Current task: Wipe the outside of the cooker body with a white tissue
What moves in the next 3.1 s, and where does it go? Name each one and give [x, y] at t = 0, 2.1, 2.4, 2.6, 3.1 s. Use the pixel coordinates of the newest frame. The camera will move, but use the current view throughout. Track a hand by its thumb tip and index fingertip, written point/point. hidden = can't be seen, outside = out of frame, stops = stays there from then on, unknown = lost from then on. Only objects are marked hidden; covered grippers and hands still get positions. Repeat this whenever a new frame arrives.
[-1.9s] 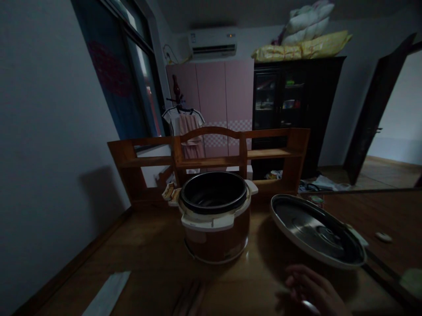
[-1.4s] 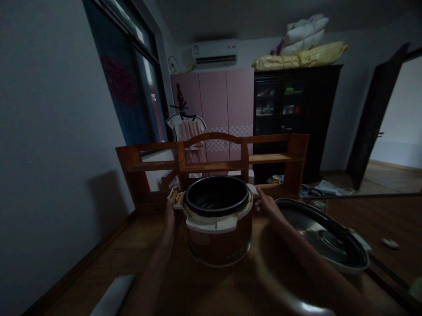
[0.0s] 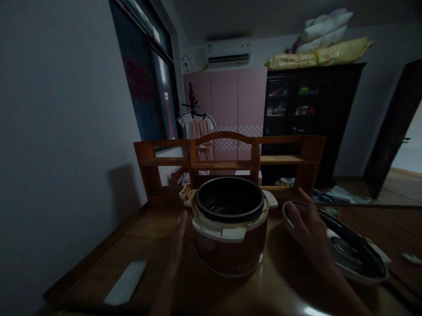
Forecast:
white tissue: [127, 282] [325, 267] [371, 289] [341, 293] [277, 240]

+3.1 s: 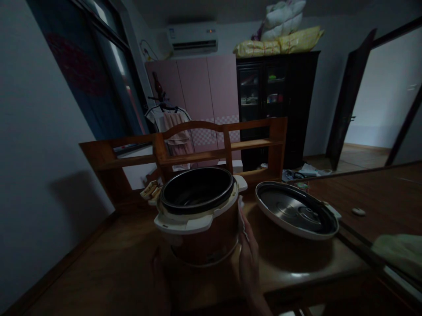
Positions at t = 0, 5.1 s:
white tissue: [241, 219] [209, 203]
right hand: [245, 229]/[245, 212] [208, 247]/[218, 215]

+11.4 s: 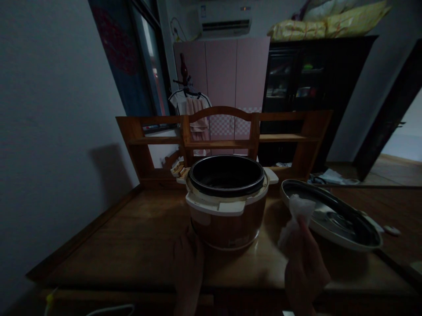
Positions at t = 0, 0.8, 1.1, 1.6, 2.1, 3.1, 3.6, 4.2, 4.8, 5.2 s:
white tissue: [297, 219] [254, 207] [254, 210] [250, 202] [252, 205] [250, 205] [251, 220] [227, 224] [210, 223] [223, 237]
right hand: [296, 238]/[304, 223] [256, 230]/[255, 209] [252, 232]/[256, 210] [242, 225]/[249, 200] [244, 228]/[249, 202] [245, 228]/[249, 203] [245, 240]/[250, 215] [226, 247]/[217, 234] [212, 243]/[201, 230] [234, 255]/[222, 248]

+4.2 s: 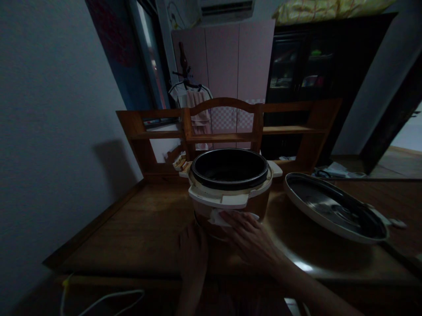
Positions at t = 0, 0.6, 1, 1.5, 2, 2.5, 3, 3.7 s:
white tissue: [229, 217] [213, 215] [226, 229] [209, 226] [224, 237] [230, 239] [239, 218] [266, 216]
right hand: [229, 239]/[220, 226] [216, 235]/[204, 222] [236, 246]/[225, 239] [221, 241]/[205, 233] [235, 253]/[226, 246] [245, 255]/[231, 246] [255, 233]/[241, 229] [265, 228]/[266, 213]

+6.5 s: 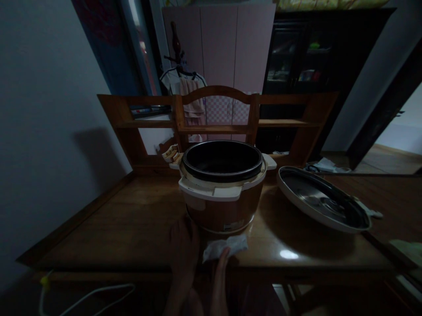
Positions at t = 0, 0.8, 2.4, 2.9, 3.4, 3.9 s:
white tissue: [225, 248] [221, 232] [283, 224] [216, 210] [205, 225] [212, 229]
right hand: [191, 291]/[226, 248] [198, 261]/[223, 237] [257, 261]/[274, 238] [230, 232]/[210, 221] [217, 244]/[204, 236] [220, 254]/[215, 249]

